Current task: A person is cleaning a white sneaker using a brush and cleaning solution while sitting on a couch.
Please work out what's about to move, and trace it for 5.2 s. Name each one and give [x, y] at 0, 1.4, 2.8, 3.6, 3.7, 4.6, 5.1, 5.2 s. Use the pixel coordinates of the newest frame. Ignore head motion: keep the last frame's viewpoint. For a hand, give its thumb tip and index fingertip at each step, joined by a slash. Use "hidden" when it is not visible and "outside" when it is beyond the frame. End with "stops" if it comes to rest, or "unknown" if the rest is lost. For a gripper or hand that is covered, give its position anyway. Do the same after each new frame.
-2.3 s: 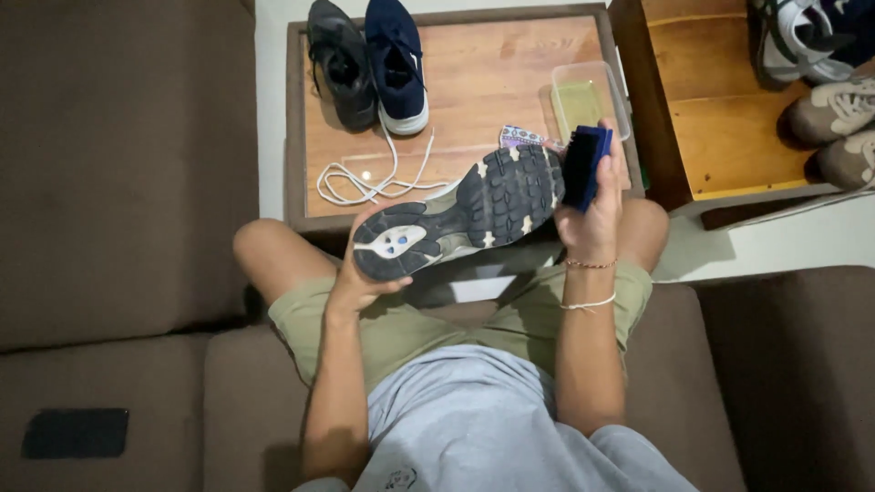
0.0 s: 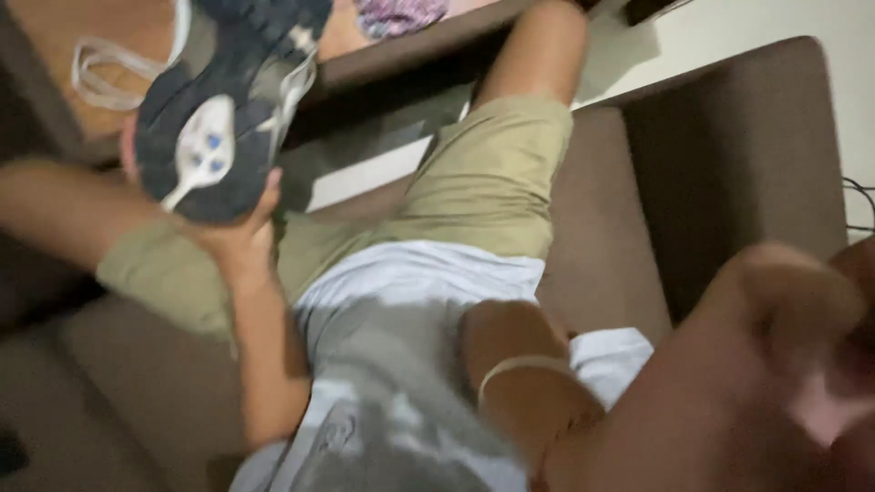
white sneaker with dark sole: [232, 82] [303, 86] [268, 99] [297, 125] [293, 131] [279, 98] [284, 114] [289, 103]
blue scrub brush: hidden [329, 12] outside [338, 22] outside [329, 59] [396, 9] [354, 77]
left hand: [295, 181]/[189, 165] [303, 185]/[223, 95] [234, 219]/[166, 149] [305, 238]/[208, 144] [304, 238]/[210, 153] [318, 243]/[192, 133] [303, 208]/[171, 135] [328, 222]/[177, 128]
right hand: [871, 455]/[870, 475] [310, 59]/[290, 30] outside [327, 71]/[295, 46] outside [321, 101]/[268, 63] [381, 30]/outside [341, 116]/[317, 73]

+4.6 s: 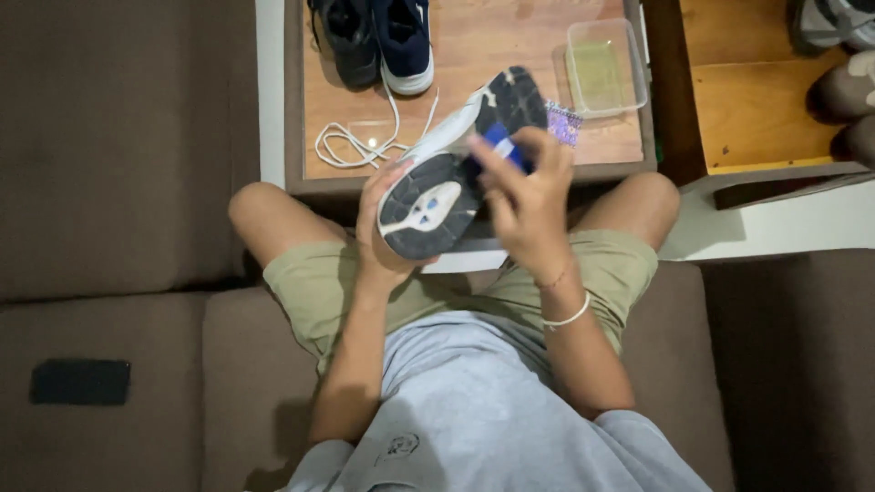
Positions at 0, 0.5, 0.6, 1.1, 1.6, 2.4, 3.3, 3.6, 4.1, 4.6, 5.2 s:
white sneaker with dark sole: [462, 167] [452, 179] [459, 173] [479, 157] [471, 185] [480, 189] [493, 188] [477, 183] [486, 151] [476, 170] [465, 164]
blue scrub brush: [500, 153] [549, 136] [511, 167] [431, 241] [517, 143] [518, 168] [500, 188] [571, 128] [516, 201] [583, 159] [543, 171]
left hand: [450, 262]/[400, 174] [439, 242]/[380, 174] [451, 257]/[386, 170] [458, 249]/[417, 172] [464, 267]/[415, 180] [462, 286]/[419, 191] [465, 294]/[431, 196] [454, 281]/[406, 185] [458, 233]/[407, 191] [387, 233]/[383, 197] [433, 255]/[384, 187]
right hand: [483, 176]/[467, 146] [534, 146]/[531, 111] [492, 188]/[491, 158] [418, 265]/[410, 236] [501, 167]/[487, 137] [502, 194]/[491, 167] [477, 218]/[464, 193] [561, 139]/[556, 107] [486, 222]/[496, 204] [553, 178]/[568, 155] [516, 194]/[526, 163]

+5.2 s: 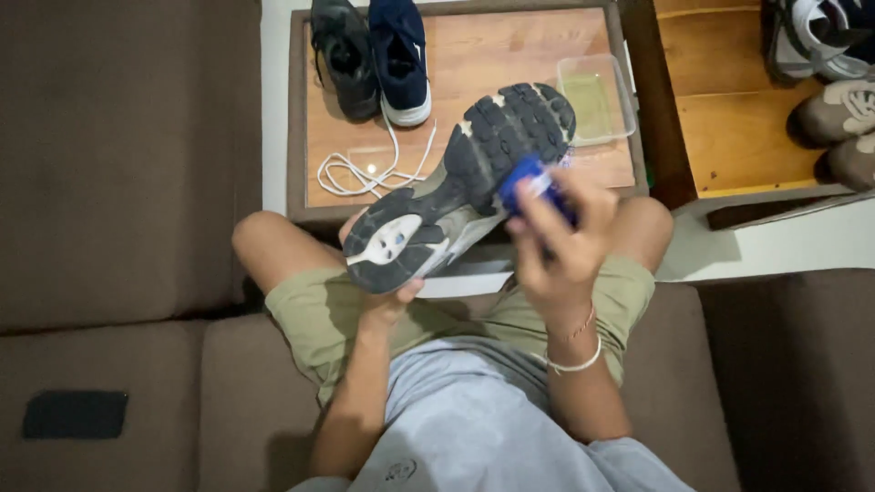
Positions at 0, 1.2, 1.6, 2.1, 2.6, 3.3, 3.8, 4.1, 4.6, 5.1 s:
white sneaker with dark sole: [462, 189] [487, 228] [469, 201] [463, 182] [464, 202] [470, 198] [464, 210] [461, 214] [462, 218] [469, 239]
blue scrub brush: [536, 194] [561, 151] [564, 167] [551, 171] [508, 218] [464, 236] [555, 201] [555, 218] [565, 196] [541, 151]
left hand: [432, 277]/[384, 211] [454, 278]/[434, 231] [458, 280]/[396, 207] [451, 251]/[380, 200] [434, 256]/[391, 216] [447, 282]/[401, 212] [415, 267]/[377, 228] [396, 271]/[385, 228] [429, 283]/[392, 226] [425, 276]/[404, 247]
right hand: [511, 217]/[519, 187] [549, 158]/[551, 128] [550, 173]/[553, 145] [536, 186]/[548, 158] [483, 236]/[492, 209] [452, 252]/[453, 236] [532, 208]/[556, 188] [537, 243]/[554, 217] [545, 213]/[557, 190] [533, 159]/[532, 136]

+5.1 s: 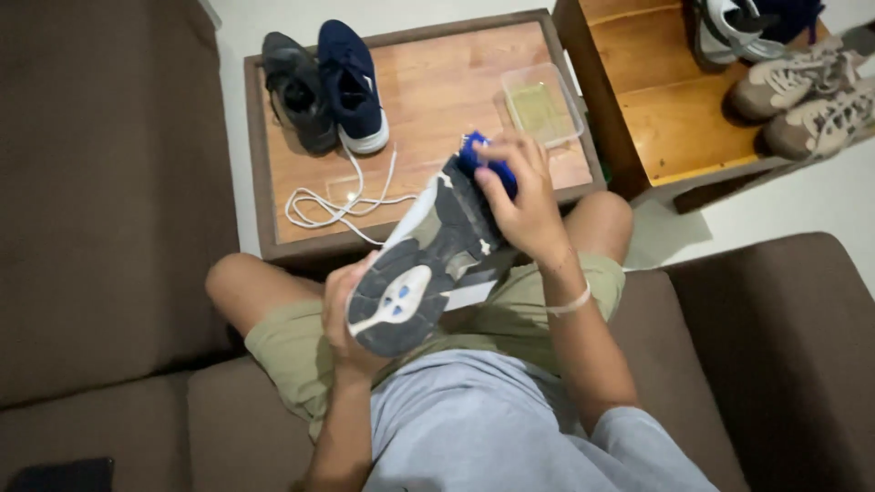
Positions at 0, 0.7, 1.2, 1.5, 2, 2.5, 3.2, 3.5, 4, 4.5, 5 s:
white sneaker with dark sole: [427, 254] [439, 248] [459, 231] [456, 236] [463, 234] [425, 220] [395, 196] [399, 199] [398, 200] [429, 170] [416, 187]
blue scrub brush: [487, 163] [542, 172] [561, 167] [556, 166] [535, 157] [461, 178] [463, 151] [547, 77] [537, 88] [428, 187] [445, 203]
left hand: [388, 296]/[365, 270] [393, 306]/[370, 270] [409, 317]/[373, 237] [383, 335]/[380, 250] [399, 282]/[404, 260] [389, 276]/[396, 253] [370, 254]/[336, 225] [368, 252]/[337, 223] [363, 255]/[340, 221] [394, 230]/[347, 215] [396, 245]/[339, 242]
right hand: [480, 170]/[476, 150] [556, 155]/[544, 145] [578, 158]/[569, 146] [575, 159]/[567, 144] [546, 167]/[552, 138] [445, 194]/[448, 174] [460, 157]/[451, 136] [542, 80]/[553, 59] [535, 93]/[536, 77] [419, 205]/[396, 190] [431, 219]/[416, 205]

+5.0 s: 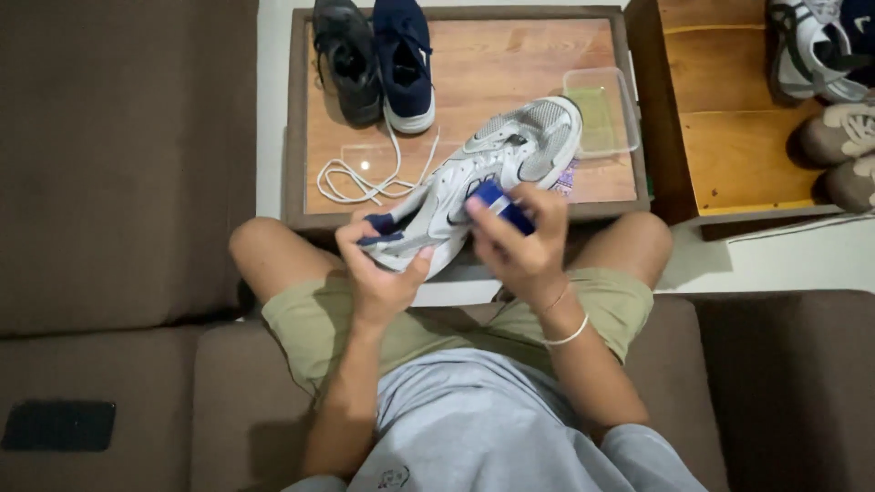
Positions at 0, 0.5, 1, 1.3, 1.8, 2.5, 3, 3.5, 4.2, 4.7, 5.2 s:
white sneaker with dark sole: [472, 186] [476, 195] [477, 195] [480, 209] [480, 200] [499, 165] [518, 164] [552, 154] [458, 137] [442, 191] [453, 185]
blue scrub brush: [500, 209] [570, 170] [540, 179] [507, 189] [504, 201] [532, 220] [566, 218] [623, 152] [566, 94] [546, 161] [491, 168]
left hand: [440, 243]/[382, 231] [439, 259]/[382, 258] [447, 251]/[397, 239] [419, 247]/[407, 239] [426, 247]/[417, 237] [500, 214]/[487, 193] [534, 185]/[528, 164] [549, 151]/[504, 140] [481, 136]/[427, 58] [394, 192]/[355, 170] [390, 189]/[381, 202]
right hand: [482, 223]/[471, 207] [557, 173]/[564, 145] [519, 188]/[523, 158] [493, 203]/[488, 177] [491, 210]/[483, 179] [522, 226]/[537, 198] [557, 224]/[580, 203] [628, 167]/[656, 141] [568, 98]/[593, 60] [522, 164]/[532, 134] [477, 185]/[472, 167]

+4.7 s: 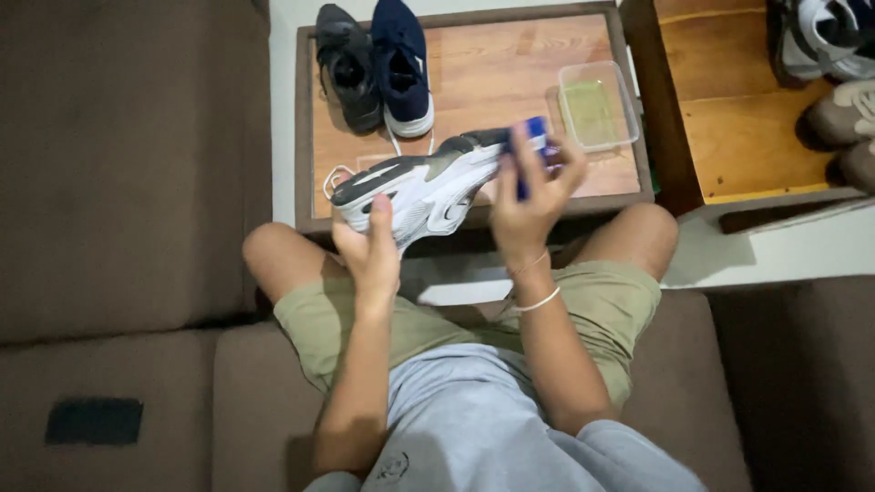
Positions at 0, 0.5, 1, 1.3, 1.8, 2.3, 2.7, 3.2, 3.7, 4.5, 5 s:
white sneaker with dark sole: [435, 189] [448, 184] [393, 163] [410, 164] [447, 169] [436, 183] [441, 192] [452, 206] [482, 211] [466, 216] [459, 221]
blue scrub brush: [530, 153] [480, 164] [609, 79] [591, 91] [500, 133] [453, 155] [495, 157] [486, 222] [480, 249] [466, 241] [459, 259]
left hand: [387, 191]/[351, 174] [385, 190]/[380, 204] [311, 201]/[333, 185] [331, 190]/[356, 176] [373, 179]/[384, 183] [379, 189]/[368, 207] [363, 204]/[364, 206] [363, 245]/[410, 223] [395, 249]/[440, 245] [421, 269]/[399, 247] [434, 282]/[389, 251]
right hand: [508, 157]/[514, 128] [467, 182]/[460, 164] [598, 85]/[612, 58] [585, 97]/[594, 81] [492, 150]/[490, 121] [445, 178]/[435, 155] [482, 165]/[482, 136] [465, 229]/[473, 208] [461, 248]/[453, 249] [450, 252]/[437, 245] [448, 269]/[436, 267]

